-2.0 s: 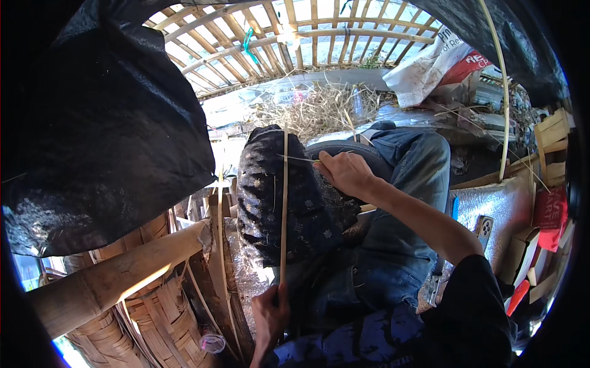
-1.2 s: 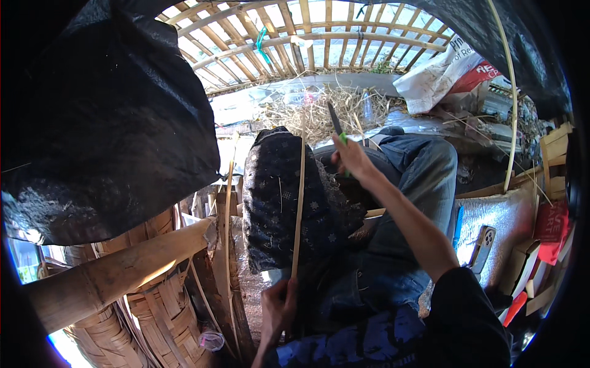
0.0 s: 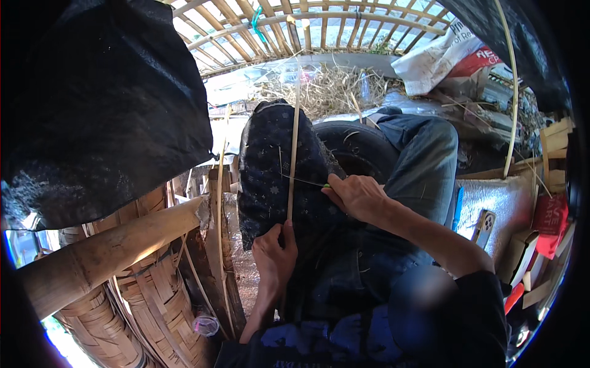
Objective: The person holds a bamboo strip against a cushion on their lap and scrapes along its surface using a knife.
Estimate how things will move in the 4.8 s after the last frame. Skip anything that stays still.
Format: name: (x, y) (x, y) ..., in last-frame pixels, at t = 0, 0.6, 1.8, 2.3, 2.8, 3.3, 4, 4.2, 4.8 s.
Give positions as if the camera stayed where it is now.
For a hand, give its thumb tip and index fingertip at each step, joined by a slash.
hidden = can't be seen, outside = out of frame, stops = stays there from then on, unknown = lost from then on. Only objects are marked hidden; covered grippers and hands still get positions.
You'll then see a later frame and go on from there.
thin bamboo strip: (292, 175) (286, 181) (295, 169) (301, 188) (298, 176) (299, 179) (304, 162) (301, 170) (299, 177)
knife with green handle: (323, 186) (311, 195) (319, 176) (317, 146) (330, 116) (325, 144) (330, 107) (326, 98) (328, 141)
left hand: (288, 221)/(284, 239) (286, 232)/(286, 249) (291, 217)/(286, 234) (292, 247)/(288, 260) (293, 238)/(290, 252) (294, 238)/(292, 253) (295, 230)/(295, 244) (294, 245)/(296, 259) (298, 241)/(296, 257)
right hand: (324, 192)/(338, 187) (315, 202)/(332, 195) (322, 179)/(339, 180) (316, 150)/(330, 154) (329, 114)/(338, 131) (325, 142)/(335, 151) (315, 117)/(322, 123) (309, 113)/(321, 113) (327, 137)/(339, 146)

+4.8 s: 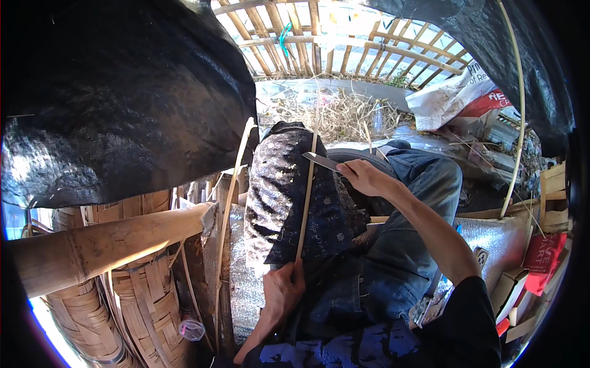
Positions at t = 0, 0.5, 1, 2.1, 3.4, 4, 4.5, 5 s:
thin bamboo strip: (307, 201) (307, 196) (312, 194) (318, 195) (300, 189) (300, 197) (300, 195) (300, 188)
knife with green handle: (338, 168) (342, 160) (341, 174) (338, 205) (344, 163) (328, 170) (328, 193) (328, 147)
left hand: (299, 262)/(295, 276) (297, 257)/(292, 273) (304, 256)/(298, 270) (307, 252)/(301, 267) (290, 249)/(290, 267) (284, 246)/(282, 272) (284, 243)/(283, 269) (287, 235)/(288, 262)
right hand: (339, 165)/(348, 175) (345, 154)/(354, 174) (344, 167)/(351, 173) (343, 201)/(346, 208) (347, 158)/(350, 179) (327, 168)/(333, 181) (327, 194)/(334, 200) (323, 146)/(328, 165)

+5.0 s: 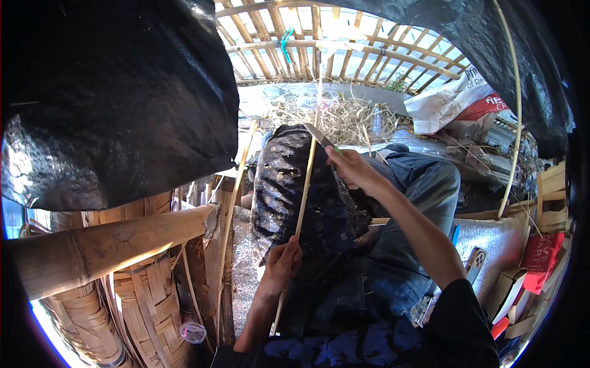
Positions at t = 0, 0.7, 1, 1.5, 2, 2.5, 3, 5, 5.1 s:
thin bamboo strip: (306, 189) (297, 197) (298, 196) (303, 197) (302, 192) (301, 199) (292, 195) (292, 191) (302, 188)
knife with green handle: (333, 149) (324, 150) (319, 182) (330, 177) (328, 187) (328, 190) (319, 162) (321, 184) (332, 136)
left hand: (293, 235)/(294, 262) (284, 255)/(279, 280) (283, 253)/(279, 278) (291, 252)/(284, 278) (289, 241)/(284, 267) (288, 242)/(289, 268) (279, 233)/(285, 256) (287, 234)/(291, 256) (295, 237)/(296, 256)
right hand: (328, 148)/(333, 167) (329, 147)/(336, 158) (321, 177)/(333, 188) (329, 175)/(347, 189) (330, 181)/(340, 197) (328, 187)/(344, 203) (319, 158)/(337, 171) (322, 173)/(338, 190) (335, 133)/(347, 153)

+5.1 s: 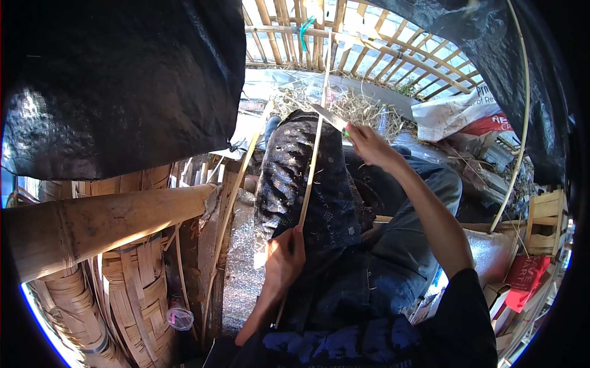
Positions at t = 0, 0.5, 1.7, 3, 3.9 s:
knife with green handle: (344, 129) (341, 187) (359, 153) (347, 130) (343, 180)
left hand: (299, 227)/(297, 246) (305, 231)/(299, 246) (301, 230)/(296, 246) (297, 242)/(296, 256) (295, 239)/(290, 255)
right hand: (347, 126)/(357, 147) (342, 185)/(360, 200) (362, 147)/(373, 169) (338, 133)/(346, 143) (350, 183)/(357, 185)

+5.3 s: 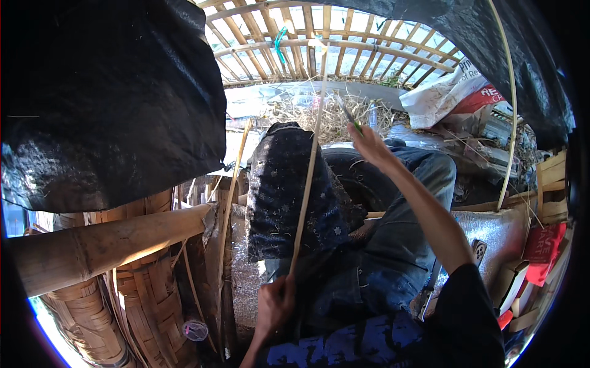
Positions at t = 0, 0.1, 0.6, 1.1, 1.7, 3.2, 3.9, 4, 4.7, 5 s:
thin bamboo strip: (304, 207) (297, 205) (299, 200) (302, 198) (304, 201) (293, 188) (285, 195) (284, 197) (308, 198) (308, 188)
knife with green handle: (354, 124) (345, 130) (328, 127) (325, 219) (324, 184) (316, 201) (317, 150) (319, 165) (341, 219) (348, 147)
left hand: (291, 277)/(289, 290) (286, 274)/(286, 287) (281, 252)/(287, 265) (293, 242)/(298, 255) (299, 253)/(305, 265) (289, 239)/(295, 260) (294, 258)/(294, 276) (292, 257)/(290, 273) (308, 251)/(303, 266) (300, 238)/(297, 254)
right hand: (348, 126)/(355, 142) (334, 132)/(337, 149) (309, 137)/(321, 140) (325, 223)/(339, 218) (321, 189)/(336, 188) (315, 206)/(329, 204) (321, 154)/(326, 159) (320, 159)/(322, 165) (342, 212)/(346, 215) (350, 145)/(350, 153)

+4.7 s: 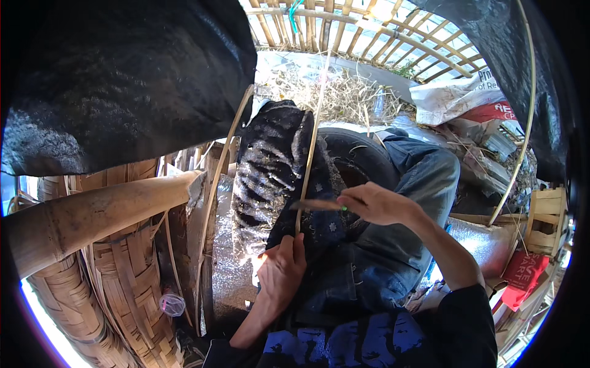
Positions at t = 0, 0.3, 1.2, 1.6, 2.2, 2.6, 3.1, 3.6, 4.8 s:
thin bamboo strip: (306, 179) (309, 169) (296, 178) (289, 176) (290, 179) (287, 185) stops
knife with green handle: (339, 207) (357, 130) (319, 179) (324, 157) (324, 181) (323, 180) (312, 202) (315, 169) (308, 198)
left hand: (300, 237)/(292, 252) (293, 223)/(287, 239) (281, 219)/(282, 241) (277, 213)/(281, 236) (278, 215)/(282, 238) (272, 229)/(280, 251) (271, 224)/(270, 252) (269, 223)/(266, 252) (270, 218)/(268, 247)
right hand: (341, 200)/(344, 203) (360, 129)/(357, 137) (322, 178)/(324, 186) (326, 155)/(333, 166) (328, 179)/(333, 188) (326, 178)/(331, 189) (318, 194)/(323, 204) (318, 167)/(323, 175) (310, 200)/(315, 205)

